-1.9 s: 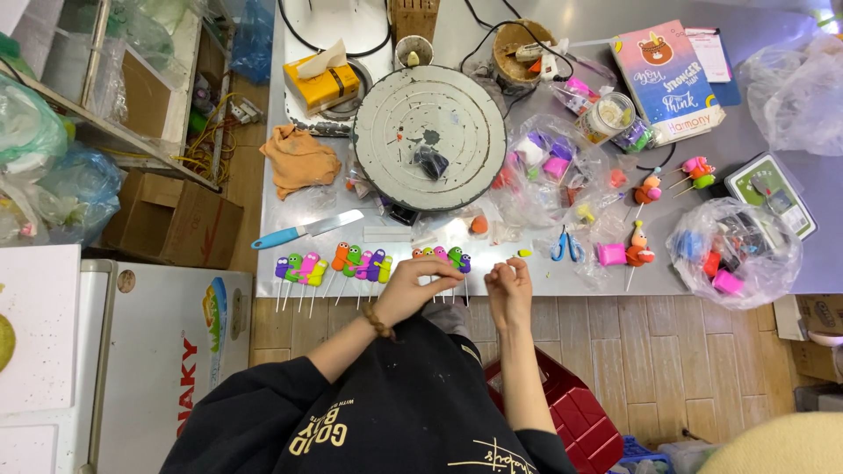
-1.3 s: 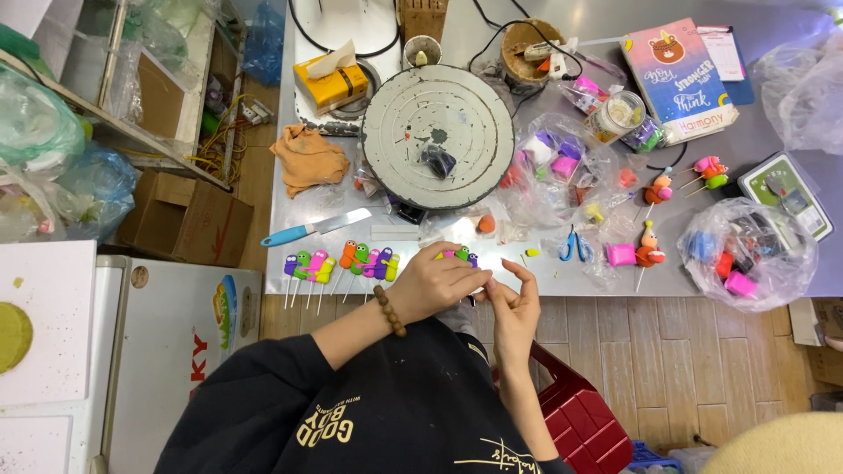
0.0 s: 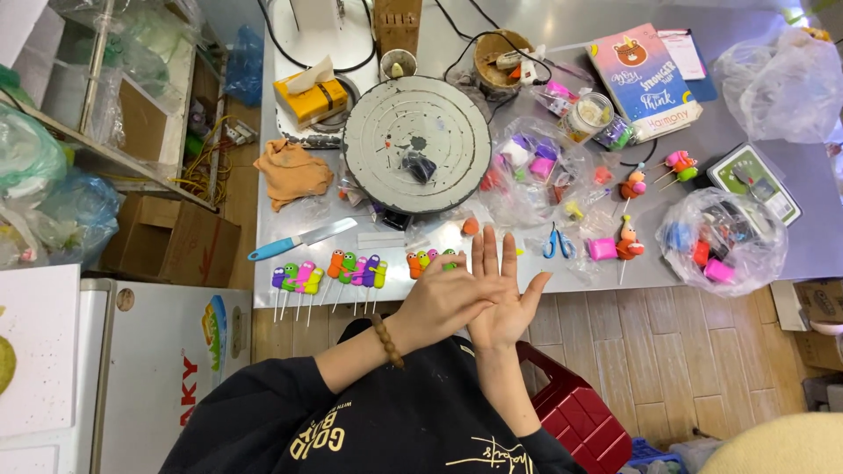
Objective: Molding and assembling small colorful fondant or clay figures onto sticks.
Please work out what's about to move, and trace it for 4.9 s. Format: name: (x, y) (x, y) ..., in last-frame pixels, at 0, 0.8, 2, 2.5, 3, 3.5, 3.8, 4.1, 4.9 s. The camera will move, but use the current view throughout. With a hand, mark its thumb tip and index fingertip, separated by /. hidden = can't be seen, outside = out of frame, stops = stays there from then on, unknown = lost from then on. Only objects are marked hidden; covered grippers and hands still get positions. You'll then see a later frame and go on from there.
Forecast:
left hand: (490, 302)/(501, 288) (484, 303)/(497, 298) (488, 316)/(481, 297) (476, 274)/(472, 269) (472, 271)/(471, 267) (485, 291)/(477, 287) (485, 289)/(486, 283) (487, 296)/(471, 290) (480, 285)/(496, 281)
right hand: (552, 276)/(509, 237) (572, 278)/(536, 226) (563, 284)/(520, 232) (509, 271)/(474, 262) (471, 271)/(462, 278) (508, 251)/(500, 265) (511, 246)/(505, 259) (508, 246)/(502, 260) (504, 245)/(499, 258)

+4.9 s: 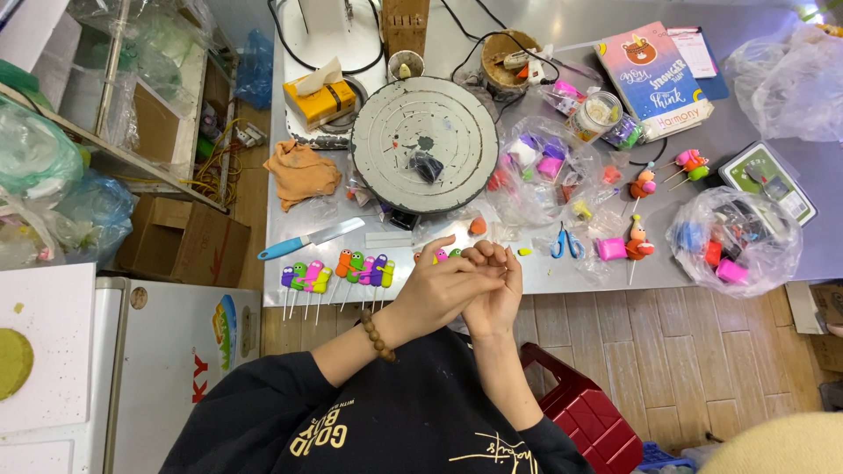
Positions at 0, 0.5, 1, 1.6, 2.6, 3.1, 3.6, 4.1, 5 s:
tiny black fondant piece: hidden hidden (493, 292) hidden hidden hidden (495, 310) hidden hidden
left hand: (484, 287)/(500, 284) (481, 311)/(487, 284) (489, 323)/(496, 286) (504, 350)/(505, 301) (501, 365)/(502, 309) (504, 363)/(504, 312) (495, 313)/(495, 306) (492, 318)/(488, 312) (314, 265)/(312, 265)
right hand: (509, 249)/(504, 261) (519, 247)/(513, 260) (530, 250)/(521, 264) (545, 257)/(532, 272) (551, 255)/(537, 270) (552, 256)/(539, 270) (543, 256)/(533, 268) (539, 266)/(530, 276) (509, 267)/(501, 279)

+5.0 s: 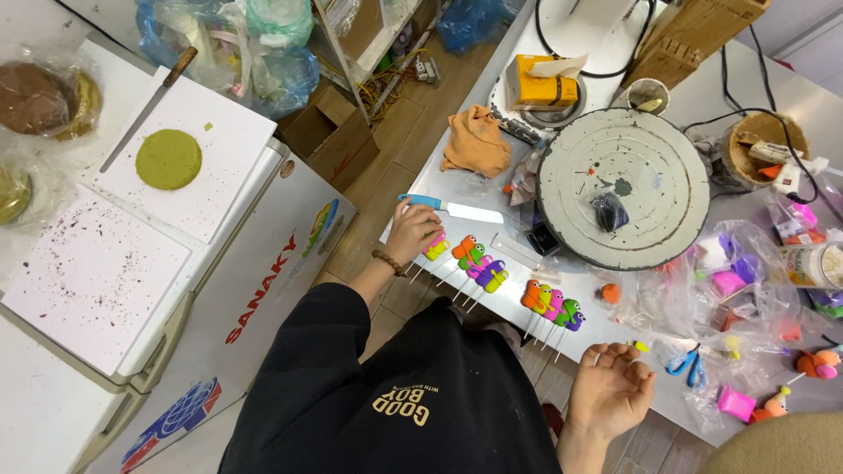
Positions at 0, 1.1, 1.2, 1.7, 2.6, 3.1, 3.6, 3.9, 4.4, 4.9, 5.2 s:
left hand: (443, 234)/(441, 233) (434, 239)/(442, 233) (434, 239)/(443, 232) (487, 297)/(491, 288) (581, 366)/(567, 358) (596, 371)/(587, 357) (601, 371)/(598, 359) (606, 374)/(602, 363) (585, 364)/(584, 365) (460, 242)/(458, 241) (450, 237)/(452, 235)
right hand: (653, 374)/(640, 380) (650, 369)/(638, 375) (650, 369)/(637, 375) (578, 344)/(570, 335) (626, 341)/(598, 315) (637, 335)/(614, 309) (637, 336)/(615, 310) (637, 336)/(615, 311) (637, 345)/(617, 321) (631, 355)/(616, 337) (623, 353)/(606, 335)

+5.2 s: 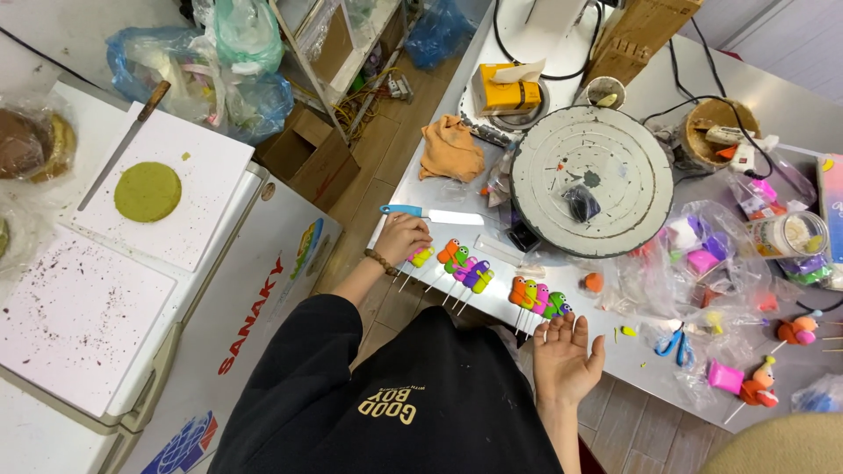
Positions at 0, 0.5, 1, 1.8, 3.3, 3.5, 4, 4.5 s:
black fondant in plastic wrap: (581, 203) (581, 203) (581, 203) (581, 203) (627, 461) (619, 454) (617, 315) (585, 201)
left hand: (429, 244)/(430, 242) (431, 246)/(431, 242) (421, 249)/(424, 242) (436, 263)/(442, 241) (623, 452)/(622, 454) (611, 457)/(607, 461) (496, 394)/(497, 398) (420, 328)/(417, 324)
right hand: (601, 336)/(583, 320) (591, 335)/(574, 319) (589, 333)/(573, 318) (575, 236)/(607, 223) (618, 463)/(625, 450) (619, 469)/(620, 453) (612, 322)/(614, 315) (551, 230)/(569, 224)

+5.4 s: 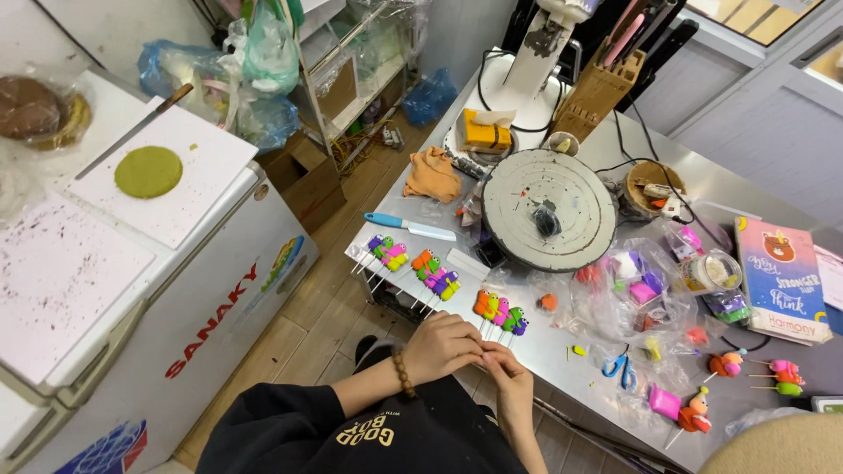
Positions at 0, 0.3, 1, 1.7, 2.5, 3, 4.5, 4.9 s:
left hand: (484, 356)/(481, 354) (488, 366)/(490, 365) (528, 344)/(524, 343) (557, 380)/(553, 372) (553, 404)/(565, 380) (558, 406)/(572, 372) (569, 431)/(577, 381) (564, 396)/(577, 376)
right hand: (486, 357)/(478, 362) (491, 366)/(480, 361) (547, 351)/(538, 352) (582, 345)/(568, 344) (623, 353)/(605, 357) (635, 357)/(613, 361) (635, 356)/(616, 355) (635, 355)/(616, 355)

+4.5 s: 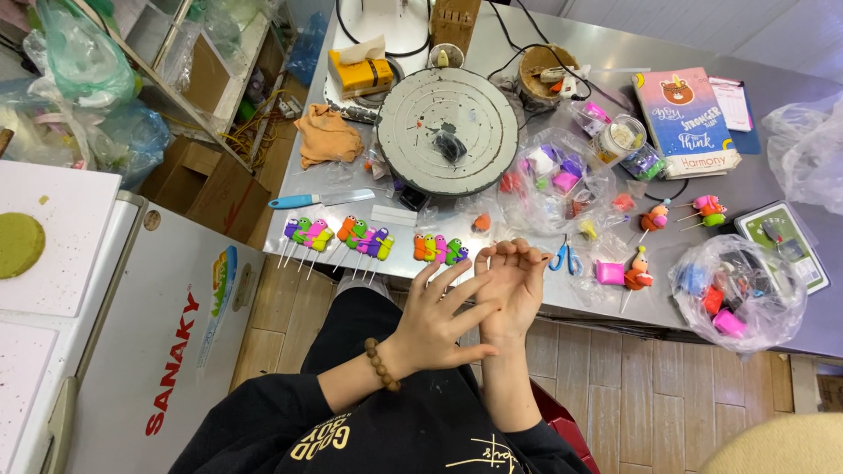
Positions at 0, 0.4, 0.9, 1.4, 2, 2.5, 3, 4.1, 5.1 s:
left hand: (503, 353)/(499, 303) (492, 321)/(498, 298) (488, 323)/(499, 294) (493, 359)/(498, 305) (500, 376)/(506, 315) (497, 364)/(502, 308) (504, 370)/(508, 312) (489, 343)/(498, 306) (502, 351)/(511, 316)

